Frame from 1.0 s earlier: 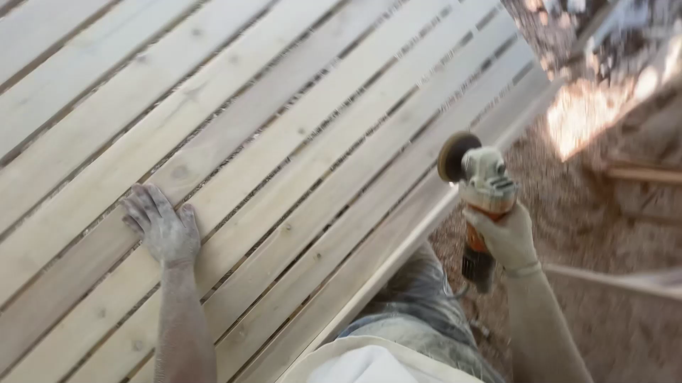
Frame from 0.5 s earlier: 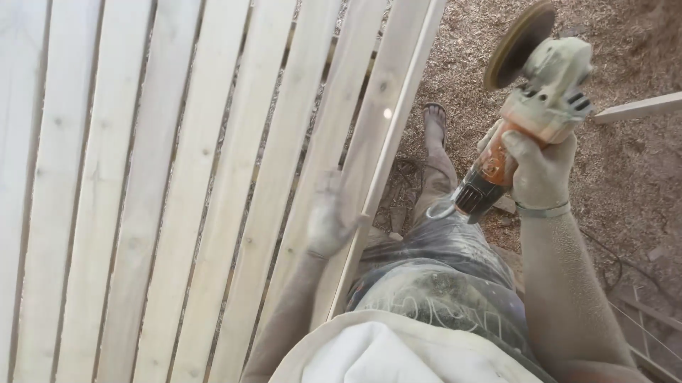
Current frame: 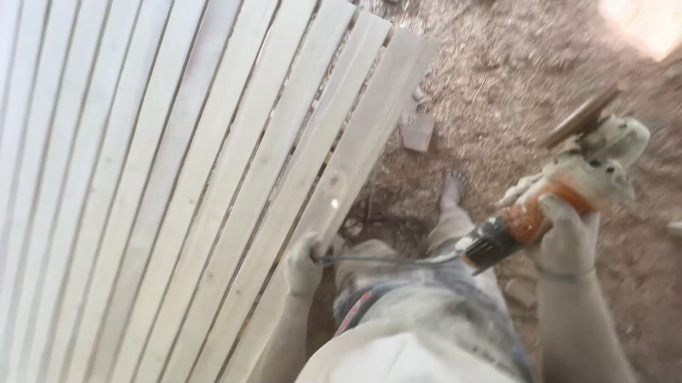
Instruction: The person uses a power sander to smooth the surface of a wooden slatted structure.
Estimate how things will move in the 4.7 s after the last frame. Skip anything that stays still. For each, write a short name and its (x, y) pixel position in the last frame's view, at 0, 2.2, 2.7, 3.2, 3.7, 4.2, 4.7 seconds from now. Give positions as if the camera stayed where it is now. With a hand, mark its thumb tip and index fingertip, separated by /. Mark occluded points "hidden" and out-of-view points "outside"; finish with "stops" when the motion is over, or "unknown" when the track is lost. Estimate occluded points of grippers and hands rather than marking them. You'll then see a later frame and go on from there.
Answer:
orange and grey disc sander: (554, 191) hidden hidden hidden outside outside outside
black power cord: (357, 259) outside outside outside hidden hidden hidden
left hand: (316, 244)/(316, 233) outside outside outside outside outside outside

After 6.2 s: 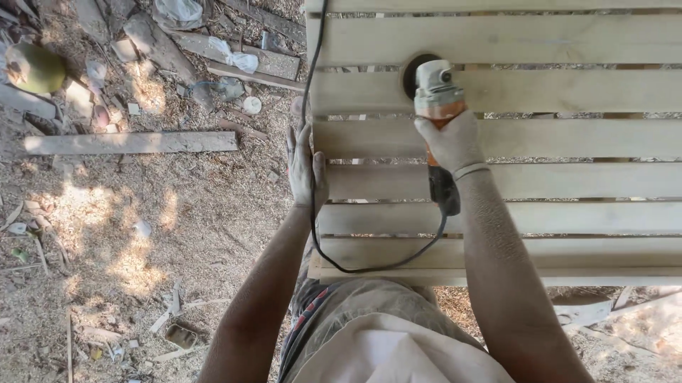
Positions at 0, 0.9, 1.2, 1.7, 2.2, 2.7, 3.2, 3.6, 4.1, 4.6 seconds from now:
orange and grey disc sander: (440, 112) (521, 121) (582, 124) (437, 108) (347, 115) (562, 124) outside (636, 124) (485, 118) (599, 115)
black power cord: (306, 133) (374, 104) (373, 104) (276, 121) (250, 115) (403, 113) (450, 115) (440, 112) (366, 92) (364, 92)
left hand: (320, 150)/(306, 122) (396, 110)/(376, 72) (391, 111)/(373, 74) (283, 119)/(274, 94) (254, 126)/(248, 93) (424, 133)/(413, 91) (466, 134)/(461, 98) (457, 120)/(451, 89) (384, 92)/(363, 66) (385, 94)/(364, 67)
right hand: (418, 119)/(431, 110) (497, 135)/(523, 124) (552, 123)/(565, 114) (418, 121)/(441, 109) (342, 135)/(371, 111) (536, 136)/(557, 124) outside (613, 123)/(624, 115) (476, 135)/(498, 126) (573, 131)/(585, 126)

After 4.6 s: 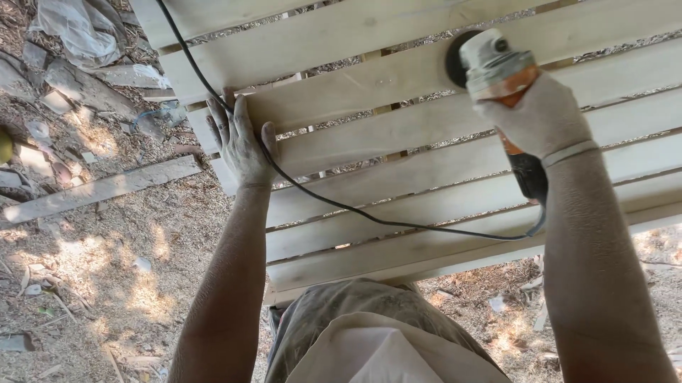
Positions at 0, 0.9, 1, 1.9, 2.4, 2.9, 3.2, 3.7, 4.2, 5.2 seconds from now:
orange and grey disc sander: (504, 87) (305, 138) (269, 147) (385, 169) (554, 141) (444, 163) (351, 177) (244, 204) (444, 161) (629, 117)
black power cord: (245, 122) (163, 186) (136, 204) (259, 176) (268, 161) (253, 179) (184, 216) (149, 223) (313, 169) (403, 132)
left hand: (267, 119)/(238, 94) (168, 177)/(161, 144) (136, 198)/(132, 162) (280, 179)/(256, 147) (292, 167)/(268, 138) (269, 181)/(253, 150) (194, 211)/(189, 176) (156, 218)/(151, 180) (334, 185)/(315, 147) (421, 150)/(407, 111)
right hand: (478, 112)/(495, 100) (294, 158)/(321, 134) (262, 173)/(288, 147) (374, 194)/(404, 168) (524, 147)/(537, 136) (421, 176)/(442, 164) (336, 198)/(359, 174) (258, 227)/(276, 198) (432, 187)/(456, 165) (603, 124)/(610, 111)

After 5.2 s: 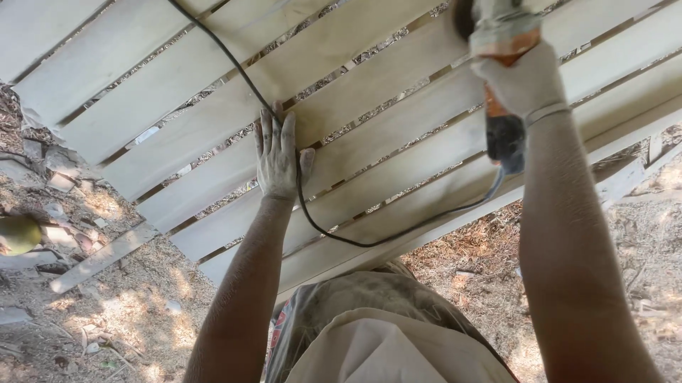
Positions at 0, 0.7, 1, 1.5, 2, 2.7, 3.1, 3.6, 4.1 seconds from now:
orange and grey disc sander: (503, 53) (322, 149) (461, 96) (296, 168) (170, 237) (206, 267) (234, 259) (322, 217) (431, 168)
black power cord: (290, 133) (190, 204) (179, 215) (145, 255) (93, 309) (104, 304) (40, 371) (171, 283) (216, 253)
left hand: (312, 145)/(288, 112) (208, 202)/(181, 182) (193, 208)/(161, 195) (137, 247)/(139, 218) (73, 309)/(81, 269) (90, 303)/(95, 264) outside/(42, 326) (171, 288)/(170, 253) (218, 251)/(213, 227)
right hand: (479, 69)/(487, 53) (331, 174)/(349, 144) (435, 114)/(450, 95) (288, 191)/(307, 162) (179, 259)/(191, 228) (211, 286)/(224, 255) (243, 280)/(254, 253) (320, 246)/(338, 211) (407, 176)/(417, 161)

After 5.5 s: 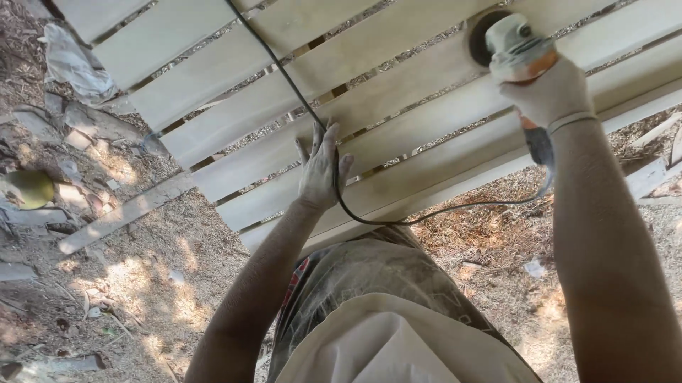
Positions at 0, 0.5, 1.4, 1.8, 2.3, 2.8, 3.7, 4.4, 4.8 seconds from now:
orange and grey disc sander: (522, 64) (572, 58) (310, 161) (228, 198) (264, 231) (358, 188) (573, 98) (437, 150) (335, 191)
black power cord: (330, 144) (331, 138) (138, 276) (106, 298) (137, 280) (253, 217) (348, 149) (282, 203) (194, 279)
left hand: (347, 155)/(332, 126) (344, 142)/(336, 117) (129, 280)/(138, 232) (91, 302)/(99, 254) (128, 281)/(136, 242) (266, 225)/(252, 193) (373, 158)/(344, 130) (292, 211)/(285, 174) (194, 289)/(190, 241)
right hand: (501, 92)/(520, 75) (549, 54)/(562, 40) (297, 182)/(314, 163) (230, 222)/(250, 200) (273, 255)/(287, 225) (353, 217)/(373, 192) (554, 125)/(573, 104) (421, 172)/(442, 150) (330, 217)/(351, 186)

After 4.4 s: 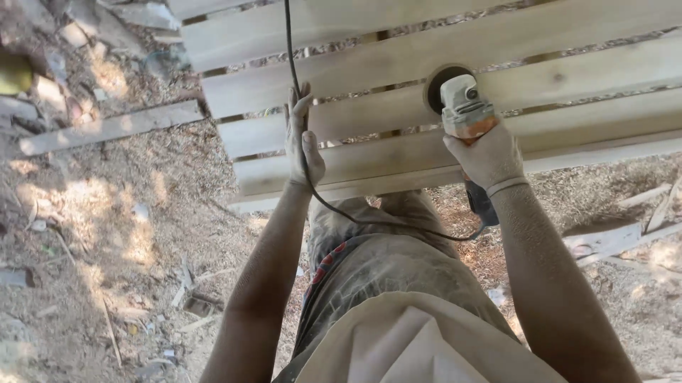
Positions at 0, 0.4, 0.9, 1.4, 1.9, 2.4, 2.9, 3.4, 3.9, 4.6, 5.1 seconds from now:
orange and grey disc sander: (469, 122) (351, 137) (238, 152) (398, 136) (634, 77) outside outside outside (629, 88) outside outside
black power cord: (298, 122) (178, 176) (146, 205) (269, 153) (490, 72) (611, 46) (617, 45) (620, 45) (563, 62) outside outside
left hand: (308, 132)/(309, 95) (176, 183)/(185, 135) (141, 215)/(159, 167) (277, 161)/(275, 124) (515, 86)/(487, 49) (641, 54)/(608, 20) (648, 52)/(611, 21) (646, 56)/(614, 22) (589, 66)/(559, 37) outside outside
right hand: (446, 140)/(472, 126) (338, 163)/(369, 138) (250, 177)/(267, 150) (394, 165)/(420, 137) (626, 112)/(659, 87) outside outside outside (636, 119)/(661, 89) outside outside

